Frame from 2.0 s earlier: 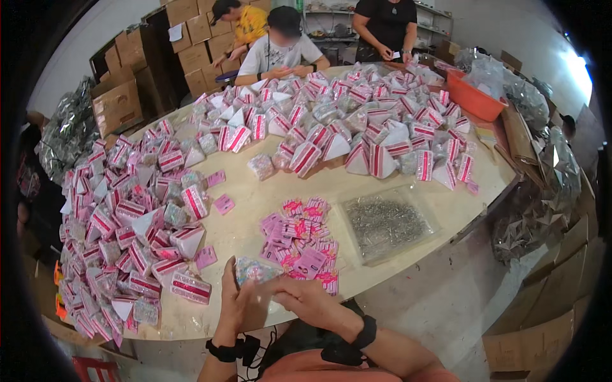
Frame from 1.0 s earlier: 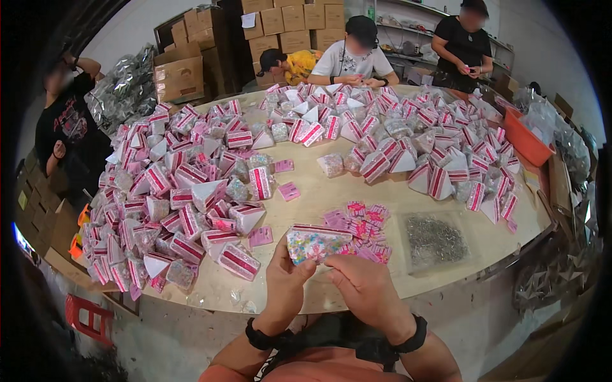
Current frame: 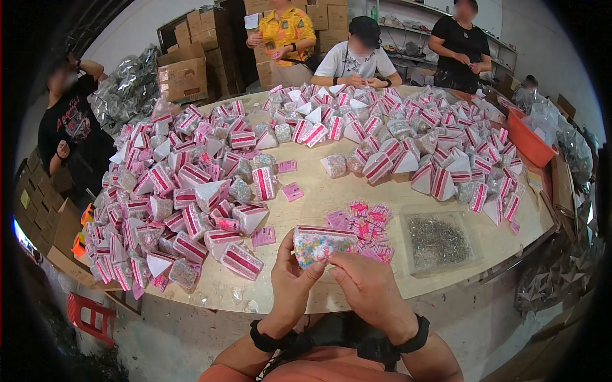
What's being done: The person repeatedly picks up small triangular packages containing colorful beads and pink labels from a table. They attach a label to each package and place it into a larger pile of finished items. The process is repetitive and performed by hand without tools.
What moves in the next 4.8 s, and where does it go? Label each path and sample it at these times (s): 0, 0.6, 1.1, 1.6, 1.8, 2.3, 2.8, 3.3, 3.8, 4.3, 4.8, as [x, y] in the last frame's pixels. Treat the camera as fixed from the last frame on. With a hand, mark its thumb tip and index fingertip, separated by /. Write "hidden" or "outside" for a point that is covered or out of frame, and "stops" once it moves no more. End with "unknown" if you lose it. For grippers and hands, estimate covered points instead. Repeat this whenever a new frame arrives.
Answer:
left hand: [325, 260]/[301, 228] [325, 261]/[298, 230] [328, 261]/[301, 231] [328, 263]/[302, 232] [328, 263]/[302, 232] [327, 263]/[304, 233] [323, 265]/[309, 238] [325, 265]/[308, 239] [326, 266]/[304, 236] [323, 266]/[288, 233] [325, 267]/[286, 234]

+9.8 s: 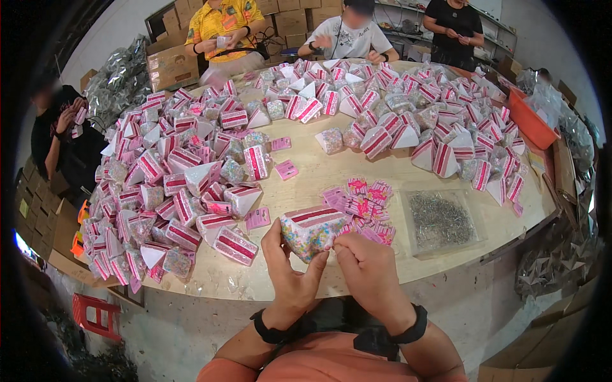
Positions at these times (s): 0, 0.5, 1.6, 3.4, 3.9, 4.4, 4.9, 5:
pink paper label: hidden hidden hidden hidden [366, 202] [357, 214] [379, 241] [379, 241]
left hand: [326, 254]/[279, 219] [328, 255]/[293, 221] [247, 248]/[248, 228] [355, 217]/[355, 200] [365, 215]/[368, 188] [354, 216]/[364, 205] [368, 257]/[368, 230] [369, 261]/[370, 234]
right hand: [339, 247]/[338, 245] [330, 249]/[334, 239] [436, 227]/[435, 220] [448, 215]/[449, 214] [449, 214]/[449, 211] [431, 222]/[434, 221] [392, 226]/[395, 223] [394, 225]/[395, 222]

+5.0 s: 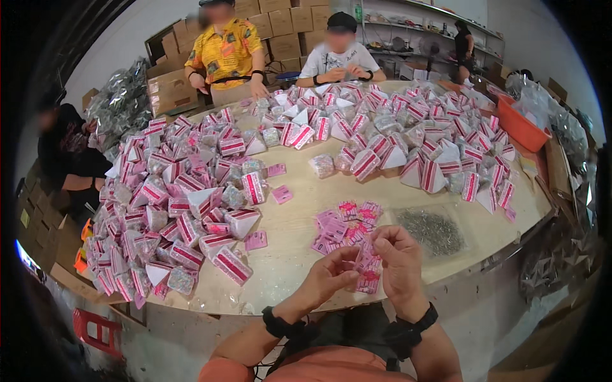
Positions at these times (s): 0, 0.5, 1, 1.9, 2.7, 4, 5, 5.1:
triangular cake-slice package with colorful beads: [321, 165] [321, 165] [321, 165] [321, 165] [321, 165] [326, 164] [306, 198] [318, 211]
pink paper label: [366, 256] [355, 261] [347, 278] [366, 307] [362, 319] [382, 308] [385, 306] [386, 306]
left hand: [358, 274]/[359, 250] [351, 285]/[349, 256] [341, 251]/[338, 250] [329, 285]/[342, 255] [328, 297]/[323, 290] [321, 159]/[310, 150] [295, 206]/[305, 198] [306, 222]/[315, 210]
right hand: [377, 240]/[379, 237] [365, 236]/[366, 234] [354, 243]/[352, 244] [336, 274]/[336, 282] [337, 283]/[336, 291] [367, 278]/[362, 275] [377, 273]/[372, 271] [377, 273]/[373, 270]

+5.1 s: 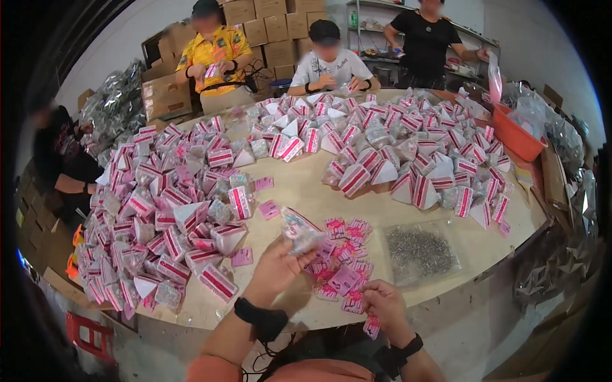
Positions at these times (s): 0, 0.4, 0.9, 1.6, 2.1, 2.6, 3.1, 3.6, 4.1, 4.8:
triangular cake-slice package with colorful beads: [301, 232] [302, 264] [294, 267] [295, 268] [294, 271] [290, 269] [281, 267] [276, 268] [281, 268] [292, 269]
left hand: [289, 242]/[299, 229] [306, 287]/[294, 254] [303, 289]/[287, 255] [307, 291]/[286, 258] [309, 292]/[282, 258] [303, 291]/[276, 260] [294, 286]/[272, 253] [299, 286]/[263, 260] [280, 286]/[262, 261] [297, 288]/[266, 255]
right hand: [363, 294]/[359, 290] [323, 299]/[321, 287] [316, 295]/[314, 285] [317, 295]/[317, 289] [323, 295]/[320, 289] [320, 297]/[319, 291] [312, 296]/[314, 292] [314, 295]/[316, 296] [318, 294]/[317, 289] [325, 291]/[324, 290]

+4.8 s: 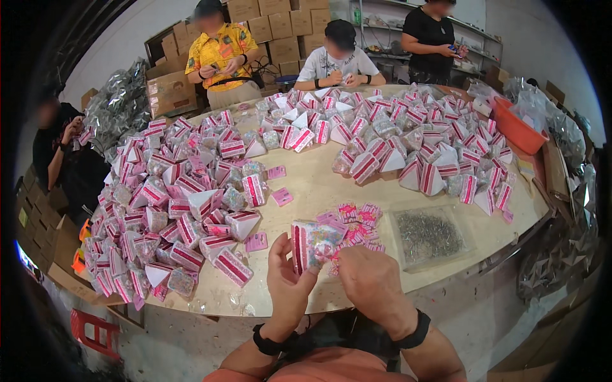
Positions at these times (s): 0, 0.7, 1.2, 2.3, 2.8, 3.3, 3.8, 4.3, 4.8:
triangular cake-slice package with colorful beads: [315, 244] [313, 245] [312, 246] [313, 245] [315, 248] [323, 250] [183, 160] [256, 176] [256, 176]
left hand: [319, 264]/[288, 234] [319, 266]/[284, 235] [322, 269]/[282, 237] [329, 271]/[293, 239] [328, 272]/[297, 240] [328, 271]/[303, 241] [180, 175]/[178, 171] [317, 248]/[313, 229] [322, 239]/[318, 220]
right hand: [346, 265]/[346, 263] [343, 264]/[344, 262] [343, 264]/[345, 263] [343, 264]/[344, 263] [342, 257]/[343, 252] [342, 256]/[344, 250] [406, 237]/[403, 238] [427, 241]/[428, 236] [433, 227]/[433, 225]

